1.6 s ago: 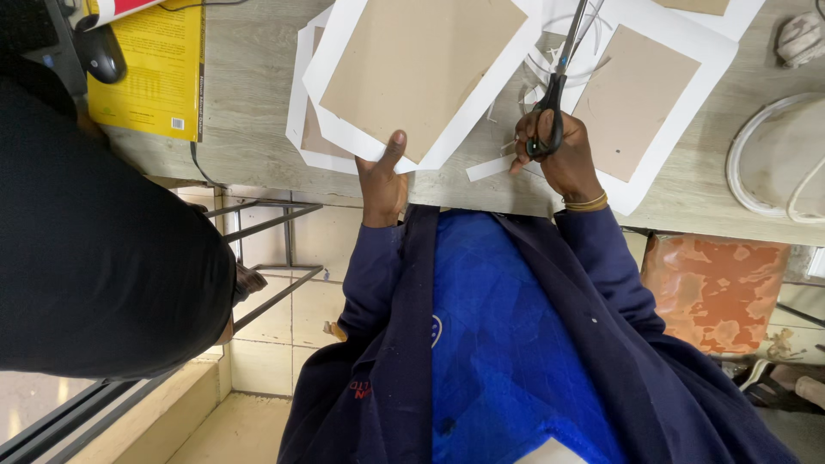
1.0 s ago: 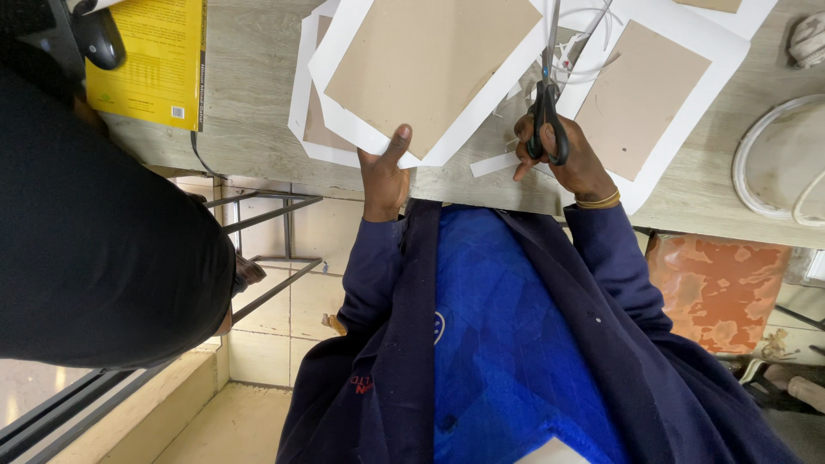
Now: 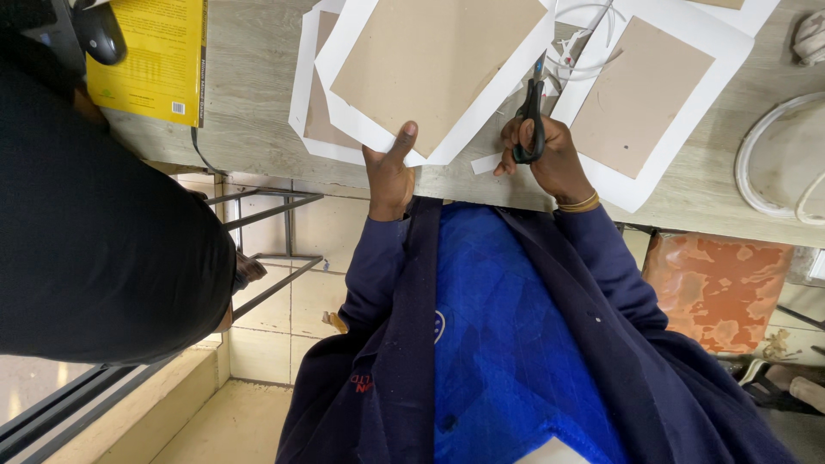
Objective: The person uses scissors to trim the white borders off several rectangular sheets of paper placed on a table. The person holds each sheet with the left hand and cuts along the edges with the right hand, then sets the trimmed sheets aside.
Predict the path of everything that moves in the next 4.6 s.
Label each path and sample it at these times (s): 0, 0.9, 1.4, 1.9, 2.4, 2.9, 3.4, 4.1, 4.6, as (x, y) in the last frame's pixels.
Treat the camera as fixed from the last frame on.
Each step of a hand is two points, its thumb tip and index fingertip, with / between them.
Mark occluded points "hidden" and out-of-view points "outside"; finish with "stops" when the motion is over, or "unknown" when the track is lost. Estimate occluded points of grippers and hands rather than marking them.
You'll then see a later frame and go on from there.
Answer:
black-handled scissors: (538, 77) (551, 71) (559, 69) (543, 78) (584, 71) (592, 72) (589, 74) (590, 83) (670, 117)
white sheet with tan card and clipped corners: (438, 54) (432, 55) (439, 55) (432, 56) (492, 61) (498, 65) (498, 67) (343, 64) (335, 69)
left hand: (413, 126)/(384, 96) (408, 128)/(378, 99) (416, 128)/(387, 99) (406, 129)/(376, 100) (451, 136)/(442, 111) (464, 145)/(447, 114) (464, 149)/(442, 116) (361, 136)/(363, 132) (418, 129)/(419, 113)
right hand: (522, 124)/(513, 146) (539, 106)/(517, 133) (532, 112)/(521, 127) (534, 127)/(515, 139) (523, 111)/(533, 124) (521, 110)/(536, 117) (518, 114)/(536, 117) (536, 118)/(531, 121) (609, 128)/(603, 132)

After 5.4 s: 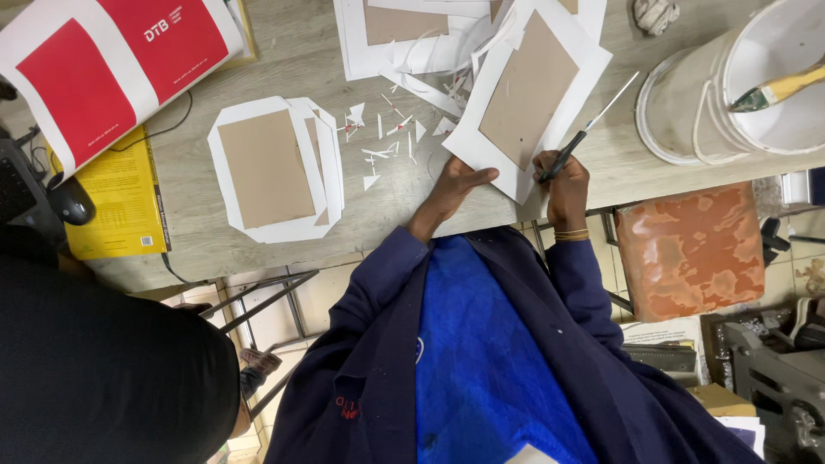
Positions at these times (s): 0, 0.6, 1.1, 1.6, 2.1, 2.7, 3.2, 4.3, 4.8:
black-handled scissors: (584, 131) (575, 138) (467, 182) (439, 178) (440, 170) (471, 152) (497, 140) (472, 128) (499, 83)
white sheet with dark-spotted brown card: (528, 90) (480, 46) (342, 72) (340, 83) (343, 81) (382, 73) (407, 83) (389, 99) (416, 91)
left hand: (501, 173)/(491, 134) (399, 115)/(388, 133) (361, 131)/(369, 118) (363, 134)/(364, 125) (365, 131)/(358, 122) (397, 135)/(395, 130) (421, 145)/(414, 144) (393, 163)/(391, 157) (411, 166)/(406, 160)
right hand: (540, 154)/(542, 157) (533, 165)/(527, 169) (463, 227)/(451, 233) (440, 220)/(437, 227) (439, 207)/(438, 226) (469, 186)/(461, 205) (497, 176)/(488, 194) (468, 159)/(468, 183) (490, 114)/(485, 145)

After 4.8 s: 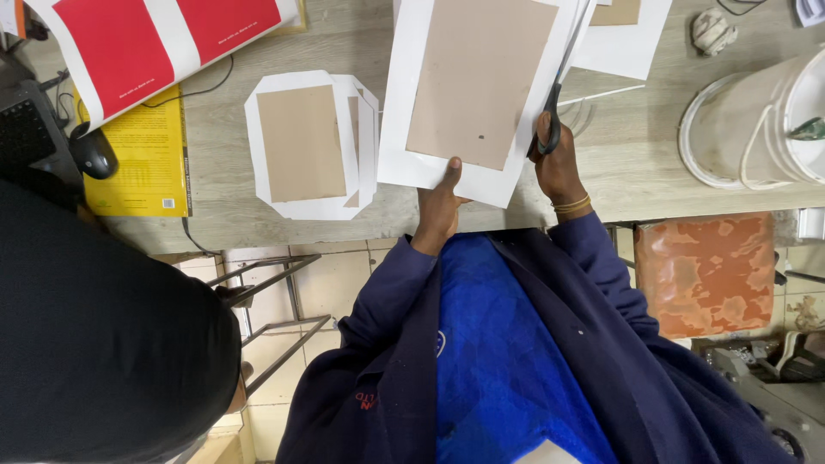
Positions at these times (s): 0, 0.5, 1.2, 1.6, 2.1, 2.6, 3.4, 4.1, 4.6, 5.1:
black-handled scissors: (558, 82) (585, 5) (626, 31) (654, 57) (509, 164) (509, 146) (517, 131) (529, 120) (558, 85) (554, 76)
white sheet with dark-spotted brown card: (480, 80) (481, 72) (529, 79) (408, 70) (373, 53) (381, 62) (402, 63) (422, 66) (453, 75) (450, 79)
left hand: (458, 156)/(451, 150) (467, 157)/(460, 151) (421, 179)/(423, 132) (418, 144)/(406, 127) (431, 96)/(433, 101) (438, 104)/(441, 115) (455, 117)/(442, 110) (466, 122)/(456, 120) (486, 131)/(479, 131) (481, 132)/(474, 135)
right hand: (545, 113)/(533, 143) (568, 38)/(576, 75) (573, 89)/(598, 96) (588, 92)/(591, 97) (510, 213)/(501, 215) (510, 192)/(501, 198) (512, 170)/(503, 186) (524, 157)/(509, 173) (542, 120)/(527, 145) (540, 108)/(525, 130)

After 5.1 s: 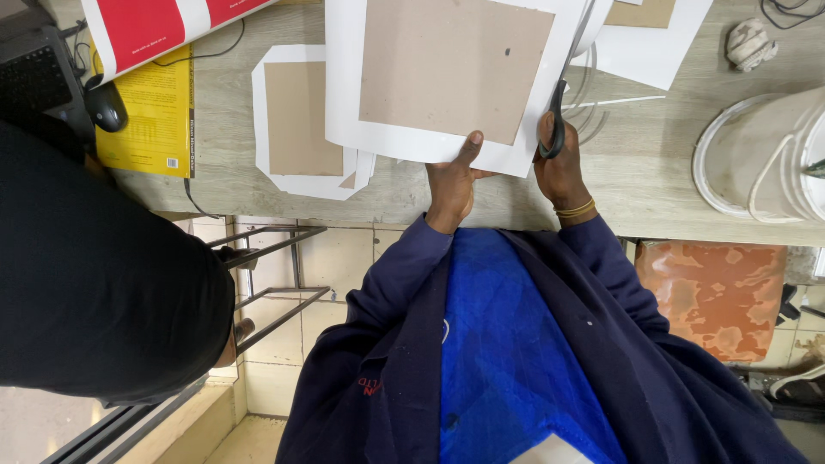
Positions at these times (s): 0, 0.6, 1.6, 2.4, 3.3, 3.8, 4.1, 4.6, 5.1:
black-handled scissors: (563, 77) (596, 76) (518, 161) (515, 142) (537, 124) (551, 108) (554, 97) (563, 84) (588, 59)
white sheet with dark-spotted brown card: (454, 70) (481, 73) (402, 22) (417, 33) (448, 38) (467, 45) (468, 48) (475, 58) (489, 70)
left hand: (479, 129)/(473, 130) (466, 158)/(456, 142) (394, 73)/(395, 57) (409, 85)/(387, 63) (439, 101)/(415, 83) (447, 114)/(438, 97) (444, 120)/(435, 107) (447, 130)/(439, 120) (456, 137)/(448, 131)
right hand: (545, 110)/(527, 131) (536, 116)/(545, 112) (510, 216)/(498, 202) (506, 189)/(507, 197) (521, 167)/(505, 172) (527, 153)/(515, 166) (536, 141)/(519, 153) (547, 123)/(537, 143) (566, 93)/(548, 119)

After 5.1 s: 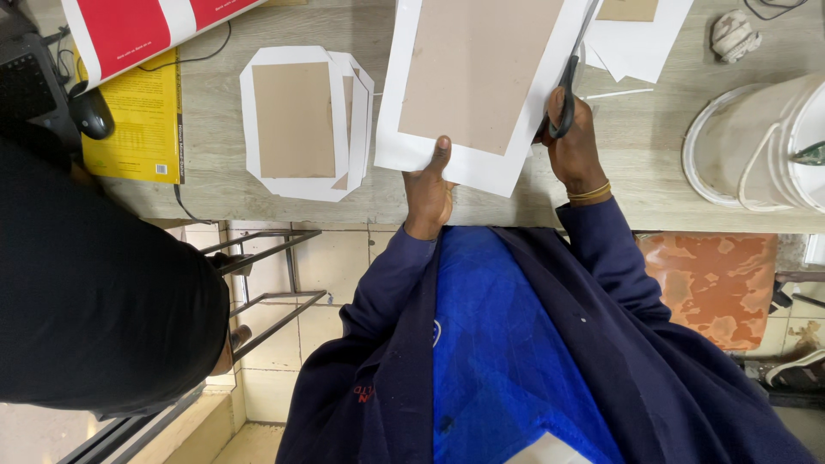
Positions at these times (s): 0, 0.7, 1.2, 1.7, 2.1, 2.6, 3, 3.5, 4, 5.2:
black-handled scissors: (575, 54) (577, 45) (601, 39) (637, 36) (680, 29) (506, 141) (509, 130) (506, 125) (523, 112) (569, 67)
white sheet with dark-spotted brown card: (477, 67) (478, 73) (474, 77) (521, 85) (374, 54) (346, 39) (358, 56) (358, 59) (400, 60) (448, 82)
left hand: (447, 135)/(438, 130) (448, 143)/(426, 126) (440, 146)/(422, 128) (404, 184)/(439, 143) (397, 116)/(399, 139) (401, 79)/(423, 88) (408, 87)/(436, 96) (409, 88)/(436, 99) (441, 103)/(447, 97) (469, 136)/(470, 128)
right hand: (554, 89)/(537, 115) (557, 77)/(558, 112) (552, 80)/(552, 99) (565, 96)/(592, 100) (605, 73)/(611, 90) (493, 200)/(499, 187) (499, 187)/(497, 175) (497, 174)/(506, 186) (515, 158)/(501, 163) (559, 108)/(539, 125)

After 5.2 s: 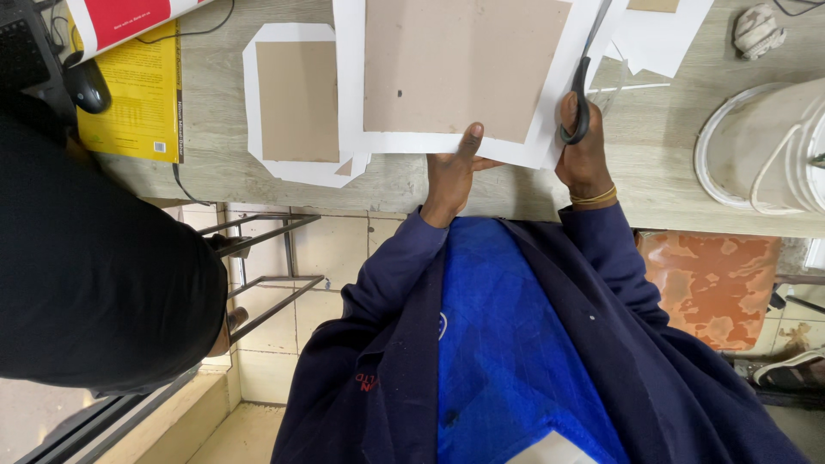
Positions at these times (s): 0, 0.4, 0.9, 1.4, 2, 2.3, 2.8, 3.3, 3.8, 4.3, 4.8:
black-handled scissors: (585, 57) (594, 54) (624, 36) (592, 69) (560, 76) (554, 77) (559, 71) (546, 80) (543, 75) (545, 73) (556, 64)
white sheet with dark-spotted brown card: (462, 67) (451, 65) (485, 97) (413, 55) (437, 64) (432, 65) (430, 65) (424, 63) (426, 65) (430, 70) (419, 66)
left hand: (480, 125)/(481, 117) (474, 125)/(488, 124) (420, 170)/(386, 180) (397, 133)/(379, 104) (410, 131)/(387, 100) (406, 132)/(377, 102) (405, 132)/(373, 104) (400, 131)/(368, 103) (401, 134)/(372, 106) (407, 130)/(370, 103) (399, 133)/(367, 108)
right hand: (573, 99)/(550, 116) (549, 100)/(565, 105) (577, 100)/(597, 105) (562, 127)/(546, 121) (536, 135)/(531, 132) (536, 137)/(529, 132) (541, 125)/(533, 134) (541, 130)/(519, 138) (536, 128)/(523, 138) (534, 123)/(521, 137) (551, 106)/(523, 128)

